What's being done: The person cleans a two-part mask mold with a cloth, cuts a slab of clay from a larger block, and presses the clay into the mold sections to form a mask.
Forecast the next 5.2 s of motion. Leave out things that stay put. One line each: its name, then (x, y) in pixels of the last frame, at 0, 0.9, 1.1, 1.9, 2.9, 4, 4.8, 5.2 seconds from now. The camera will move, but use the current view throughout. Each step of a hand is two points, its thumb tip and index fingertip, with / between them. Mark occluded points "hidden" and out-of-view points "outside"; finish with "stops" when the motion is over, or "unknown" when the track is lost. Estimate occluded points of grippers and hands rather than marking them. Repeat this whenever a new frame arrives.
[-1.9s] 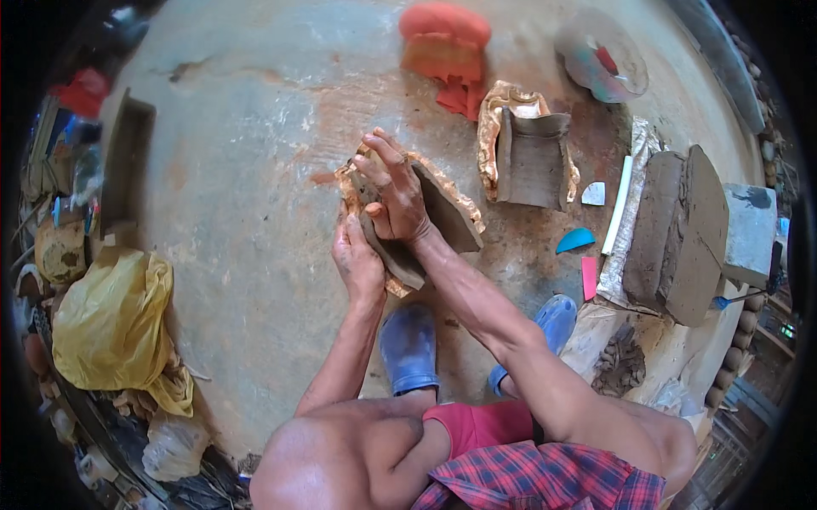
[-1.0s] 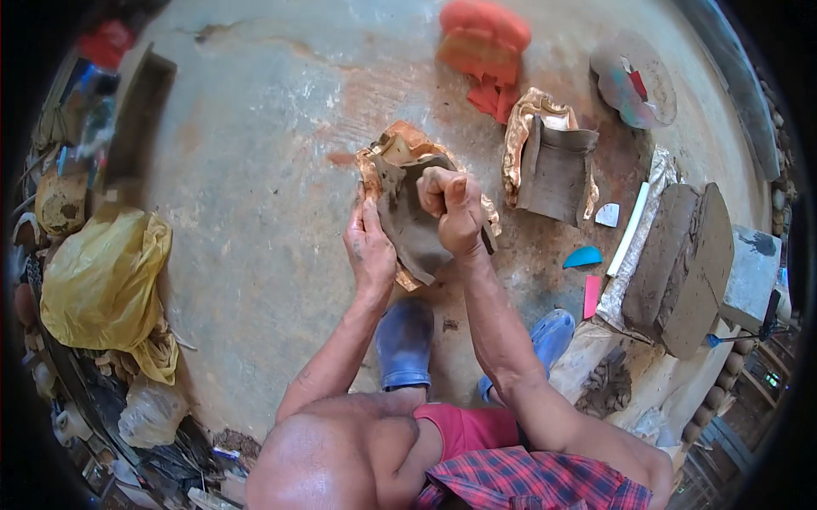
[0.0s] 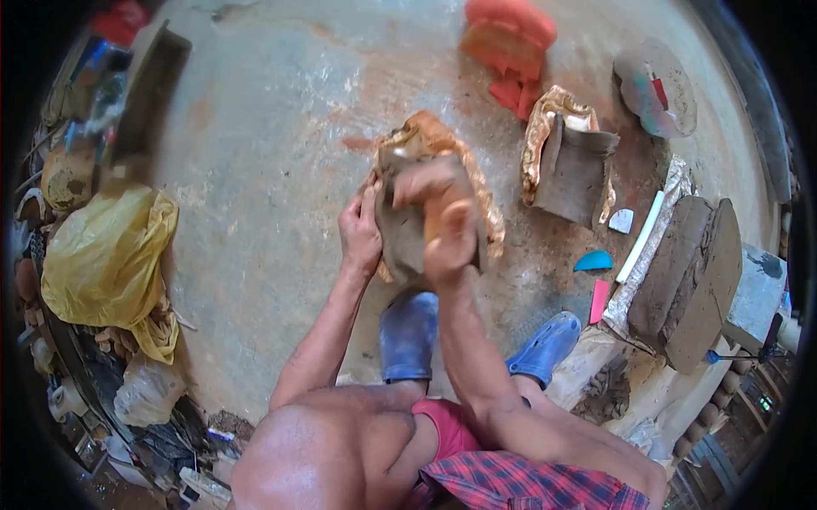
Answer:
clay-lined mold half: (431, 204) (446, 200) (452, 202) (451, 200) (419, 220) (409, 224) (408, 231) (408, 231)
red plastic scraper: (599, 302) (599, 302) (599, 302) (599, 302) (599, 302) (584, 312) (496, 203) (466, 186)
left hand: (371, 190)/(382, 179) (389, 179)/(404, 200) (399, 175)/(411, 192) (396, 170)/(408, 177) (373, 169)/(378, 166) (361, 224)/(355, 190) (402, 293)/(330, 227) (433, 312)/(396, 249)
right hand: (467, 202)/(422, 188) (440, 103)/(439, 55) (460, 101)/(463, 37) (439, 153)/(438, 103) (495, 237)/(504, 225) (591, 320)/(599, 313) (500, 209)/(507, 179) (484, 186)/(473, 168)

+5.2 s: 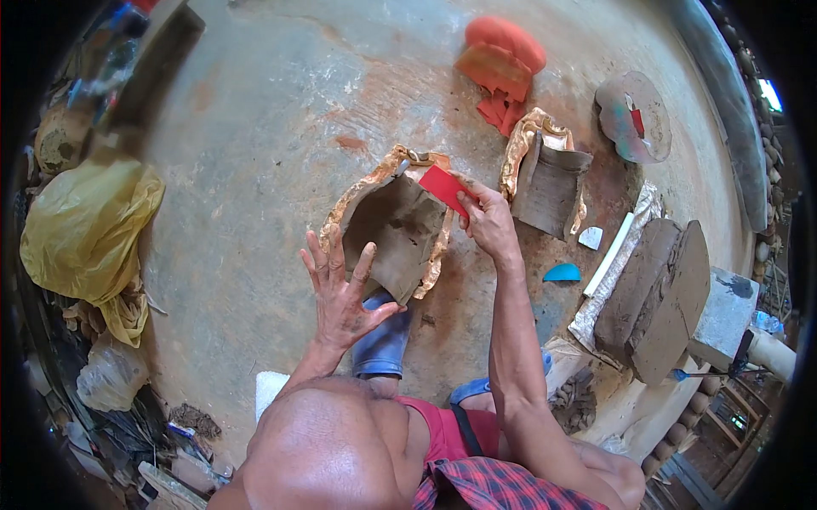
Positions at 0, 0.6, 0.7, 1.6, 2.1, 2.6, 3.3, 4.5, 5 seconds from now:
clay-lined mold half: (387, 227) (389, 228) (389, 228) (392, 225) (387, 223) (387, 223) (378, 231) (380, 221) (314, 324)
red plastic scraper: (446, 190) (447, 203) (449, 206) (420, 288) (382, 352) (456, 176) (403, 187) (446, 287) (520, 300)
piece of clay trimmings: hidden hidden hidden (428, 277) (400, 344) (293, 260) (308, 247) (320, 235) (346, 198)
left hand: (405, 309)/(375, 243) (404, 302)/(379, 243) (403, 301)/(381, 244) (405, 300)/(387, 245) (389, 361)/(417, 301) (301, 278)/(310, 245) (357, 275)/(327, 233) (325, 254)/(333, 230) (291, 198)/(345, 153)
right hand: (461, 194)/(452, 177) (457, 208)/(447, 192) (459, 212)/(449, 197) (438, 286)/(430, 281) (418, 336)/(412, 330) (468, 186)/(463, 173) (415, 195)/(412, 177) (467, 285)/(460, 274) (417, 262)/(406, 199)

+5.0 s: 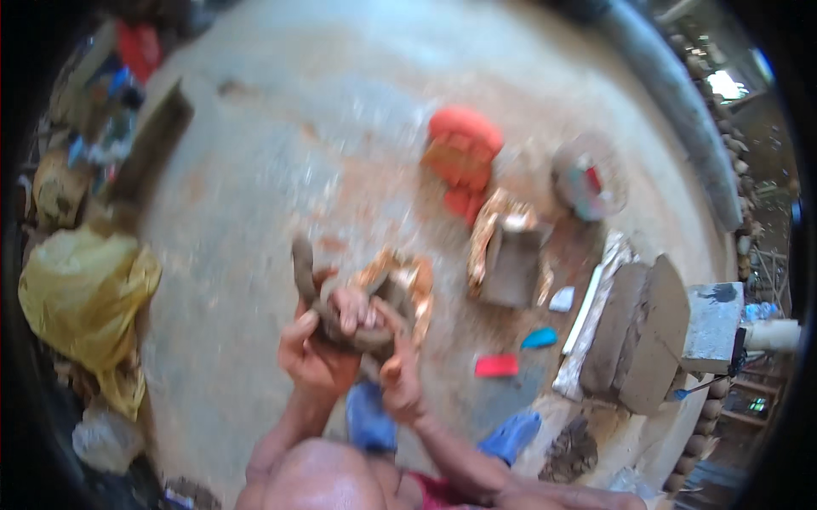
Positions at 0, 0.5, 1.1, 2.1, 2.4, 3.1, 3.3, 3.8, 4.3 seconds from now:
piece of clay trimmings: (325, 312) (371, 313) (341, 327) (364, 365) (364, 318) (370, 407) (379, 382) (367, 354) (352, 328)
left hand: (282, 316)/(321, 276) (359, 295)/(379, 283) (320, 278)/(342, 260) (301, 350)/(381, 222) (354, 279)/(386, 230) unknown
right hand: (390, 360)/(375, 304) (364, 345)/(400, 232) (340, 343)/(344, 283) (385, 390)/(422, 226) (467, 348)/(495, 194) (416, 443)/(457, 257) (415, 418)/(463, 225) (399, 364)/(458, 189) (433, 350)/(480, 186)

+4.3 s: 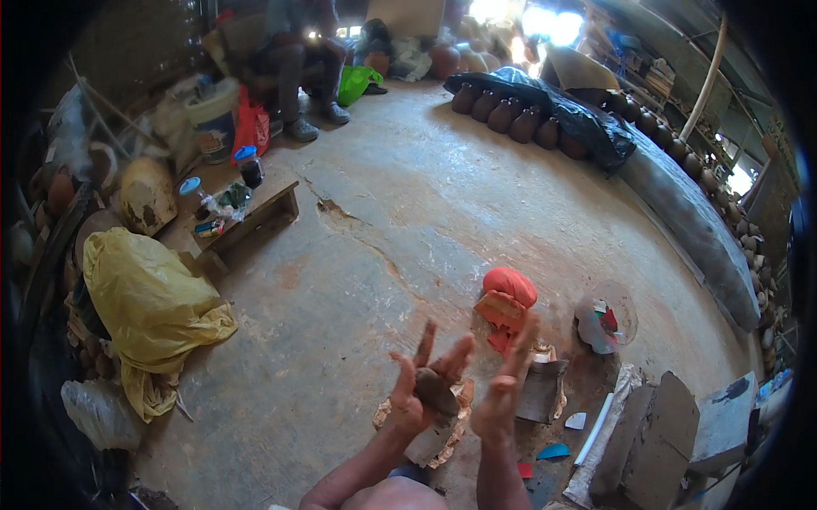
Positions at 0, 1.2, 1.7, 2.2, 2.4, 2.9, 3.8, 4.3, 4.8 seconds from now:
piece of clay trimmings: (435, 393) (465, 379) (455, 381) (450, 379) (442, 374) (420, 362) (420, 362) (420, 362) (432, 380)
left hand: (401, 354)/(431, 322) (452, 373)/(455, 351) (442, 384)/(453, 369) (433, 381)/(441, 372) (428, 394)/(427, 364) (403, 400)/(405, 394) (405, 405)/(406, 403) (410, 402)/(411, 406) (411, 401)/(410, 407)
right hand: (495, 384)/(525, 314) (473, 399)/(477, 383) (463, 397)/(465, 382) (454, 391)/(450, 381) (457, 380)/(458, 364) (439, 346)/(442, 318) (454, 331)/(456, 300) (446, 334)/(457, 312) (427, 380)/(444, 373)

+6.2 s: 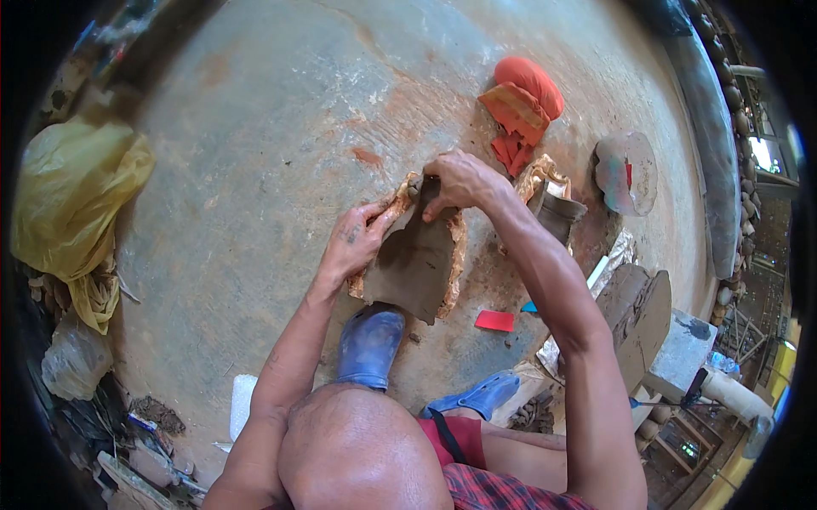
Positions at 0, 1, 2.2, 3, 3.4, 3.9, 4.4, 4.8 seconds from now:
clay-lined mold half: (411, 251) (410, 256) (410, 257) (405, 248) (387, 245) (397, 252) (411, 264) (415, 267)
red plastic scraper: (495, 320) (495, 320) (495, 320) (495, 320) (495, 320) (488, 292) (474, 251) (452, 271)
piece of clay trimmings: (431, 194) (452, 212) (450, 211) hidden hidden hidden hidden hidden
left hand: (390, 215)/(388, 208) (406, 210)/(401, 209) (408, 210)/(400, 210) (371, 215)/(372, 206) (355, 207)/(359, 195) (407, 203)/(413, 182) (441, 269)/(461, 188) (443, 269)/(468, 192)
right hand: (429, 217)/(430, 180) (444, 206)/(450, 194) (462, 183)/(465, 185) (555, 352)/(556, 360) (530, 360)/(539, 347) (494, 303)/(495, 286) (479, 261)/(479, 250) (458, 279)/(457, 264)

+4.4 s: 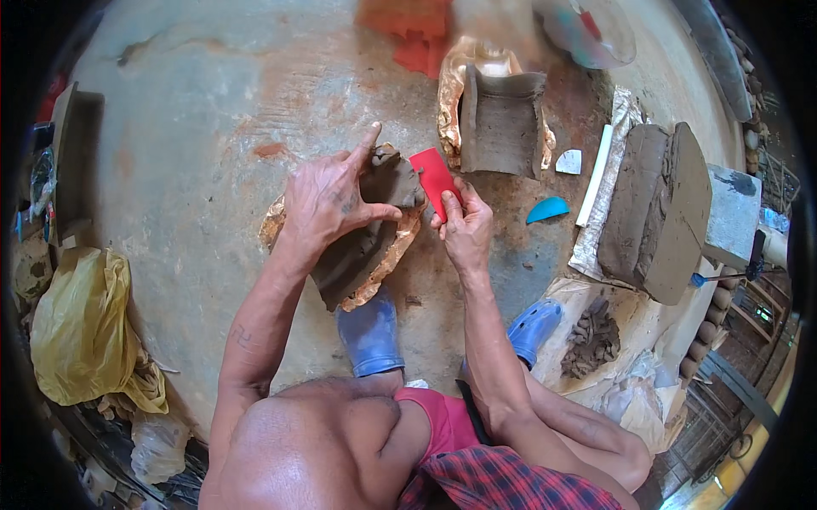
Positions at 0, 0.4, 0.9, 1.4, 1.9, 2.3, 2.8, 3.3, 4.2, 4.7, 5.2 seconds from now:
clay-lined mold half: (351, 236) (354, 238) (354, 235) (349, 232) (350, 233) (345, 220) (338, 199) (279, 230) stops
red plastic scraper: (435, 182) (419, 214) (437, 188) (422, 174) (408, 180) (440, 232) (504, 284) stops
small clay scraps: hidden (414, 203) hidden hidden hidden (314, 154) (276, 222) (361, 203) hidden hidden hidden
left hand: (396, 222)/(374, 125) (397, 221)/(382, 126) (374, 187)/(379, 125) (373, 175)/(369, 153) (371, 174)/(379, 138) (327, 160)/(321, 142) (284, 202)/(273, 196) (332, 186)/(363, 159) (455, 224)/(439, 67) (418, 291)/(402, 28) (348, 204)/(388, 61)
right hand: (445, 191)/(443, 177) (429, 221)/(422, 205) (437, 202)/(434, 192) (432, 183)/(423, 174) (419, 192)/(409, 181) (461, 232)/(454, 221) (416, 187)/(420, 167) (372, 223)/(358, 193) (477, 315)/(448, 105) (479, 312)/(465, 108) (451, 310)/(424, 39)

